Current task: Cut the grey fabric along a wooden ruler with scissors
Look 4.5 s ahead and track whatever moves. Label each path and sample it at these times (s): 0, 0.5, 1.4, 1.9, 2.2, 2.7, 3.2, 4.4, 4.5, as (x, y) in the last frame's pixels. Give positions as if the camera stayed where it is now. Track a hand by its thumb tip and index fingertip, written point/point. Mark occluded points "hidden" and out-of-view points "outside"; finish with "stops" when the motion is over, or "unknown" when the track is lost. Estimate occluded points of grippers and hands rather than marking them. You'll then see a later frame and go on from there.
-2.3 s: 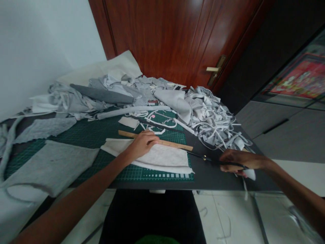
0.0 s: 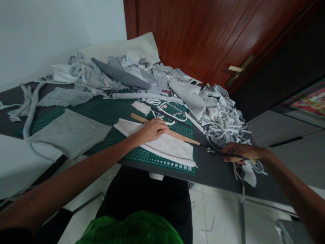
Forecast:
black scissors: (213, 151) (212, 152) hidden hidden hidden (206, 150) (204, 150) stops

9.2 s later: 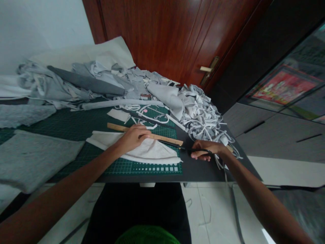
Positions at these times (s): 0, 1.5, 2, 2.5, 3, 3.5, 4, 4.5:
right hand: (191, 159)/(197, 160) (193, 160)/(197, 161) (195, 156)/(199, 156) (201, 158)/(201, 162) (198, 153)/(198, 158) (194, 151)/(195, 157) (194, 151)/(194, 156) (191, 151)/(195, 155)

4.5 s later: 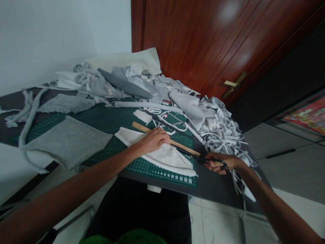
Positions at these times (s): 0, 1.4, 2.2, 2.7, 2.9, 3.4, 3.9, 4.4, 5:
black scissors: (197, 158) (195, 156) (194, 155) (193, 155) (192, 154) (189, 151) (187, 150) (188, 150) (185, 148)
left hand: (169, 140)/(168, 143) (168, 139)/(168, 143) (168, 139)/(167, 145) (168, 139)/(168, 145) (167, 138)/(168, 144) (166, 138)/(168, 144) (167, 137)/(169, 142) (165, 137)/(170, 140) (163, 135)/(168, 138)
right hand: (210, 164)/(212, 169) (208, 161)/(210, 166) (200, 165)/(208, 165) (202, 164)/(211, 164) (201, 162)/(210, 163) (198, 161)/(212, 160) (196, 165)/(208, 162) (195, 163)/(207, 161) (191, 158)/(202, 157)

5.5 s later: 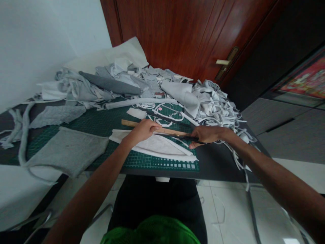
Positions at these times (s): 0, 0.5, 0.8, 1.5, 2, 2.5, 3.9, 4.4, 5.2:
black scissors: (182, 137) (179, 139) (178, 138) (179, 139) (179, 139) (179, 138) (177, 137) (174, 135) (171, 135)
right hand: (188, 151)/(200, 145) (182, 154)/(194, 149) (181, 152)/(192, 148) (183, 153)/(194, 149) (183, 152)/(193, 150) (183, 153)/(193, 148) (184, 147)/(194, 145) (180, 144)/(190, 144) (176, 143)/(186, 143)

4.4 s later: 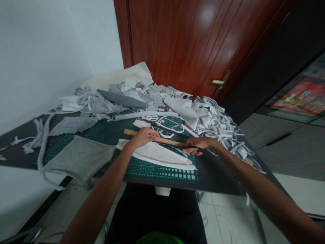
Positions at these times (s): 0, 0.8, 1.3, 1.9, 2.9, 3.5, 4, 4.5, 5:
black scissors: (176, 146) (173, 145) (173, 146) (171, 144) (166, 146) stops
left hand: (158, 140)/(159, 139) (157, 139)/(159, 138) (157, 140)/(159, 138) (159, 140)/(158, 138) (161, 142)/(161, 139) (158, 134)/(160, 136) (138, 140)/(141, 137) (139, 136)/(139, 139) (139, 136)/(139, 138)
right hand: (182, 154)/(191, 154) (177, 153)/(187, 153) (178, 154)/(187, 154) (175, 151)/(184, 153) (169, 152)/(181, 153) (170, 153)/(181, 156) (168, 154)/(180, 156) (168, 153)/(181, 157) (166, 157)/(182, 157)

